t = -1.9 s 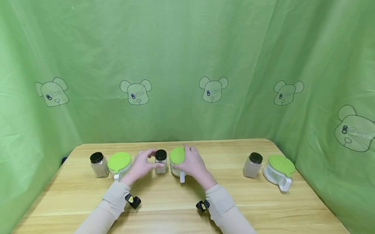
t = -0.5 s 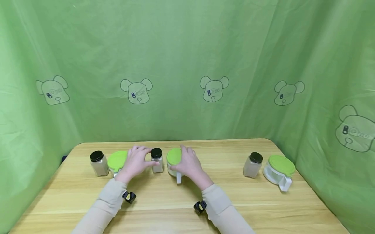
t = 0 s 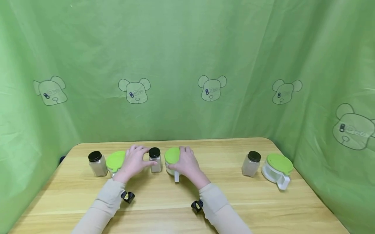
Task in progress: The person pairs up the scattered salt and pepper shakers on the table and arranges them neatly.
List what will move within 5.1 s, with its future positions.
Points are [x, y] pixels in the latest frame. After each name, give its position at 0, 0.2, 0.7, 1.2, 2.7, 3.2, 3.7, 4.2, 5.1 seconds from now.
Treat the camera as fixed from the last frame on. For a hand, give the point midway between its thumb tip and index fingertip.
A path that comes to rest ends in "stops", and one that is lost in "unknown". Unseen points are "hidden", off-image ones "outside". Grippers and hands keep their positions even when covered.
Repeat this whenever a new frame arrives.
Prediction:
left hand: [163, 155] [163, 155] [163, 155] [163, 155] [166, 149] [168, 149] [179, 152] [198, 152] [231, 147]
right hand: [183, 156] [182, 155] [182, 154] [181, 152] [188, 141] [193, 140] [211, 144] [234, 147] [272, 140]

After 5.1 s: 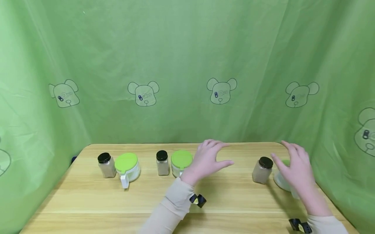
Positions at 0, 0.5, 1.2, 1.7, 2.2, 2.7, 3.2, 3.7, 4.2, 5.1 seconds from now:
left hand: [240, 152] [252, 149] [263, 156] [269, 162] [272, 165] stops
right hand: [286, 146] [296, 147] [299, 155] [298, 160] [300, 167] [300, 170] [299, 170] [300, 170] [300, 170] [297, 169]

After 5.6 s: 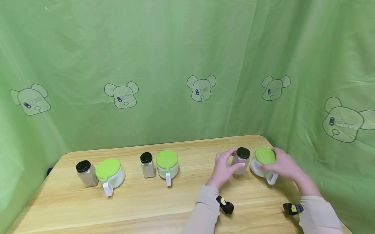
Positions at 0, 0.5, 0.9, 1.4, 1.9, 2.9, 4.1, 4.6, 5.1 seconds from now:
glass spice jar with black lid: [241, 161] [235, 159] [231, 158] [226, 157] [221, 157] [212, 157] [209, 158] [208, 158] hidden
seasoning pot with green lid and white handle: [264, 162] [260, 161] [256, 161] [251, 160] [243, 158] [234, 156] [227, 158] stops
left hand: [249, 155] [243, 153] [240, 153] [235, 151] [229, 151] [220, 151] [217, 152] [217, 152] unknown
right hand: [272, 157] [268, 155] [264, 155] [258, 155] [251, 151] [242, 150] [235, 152] stops

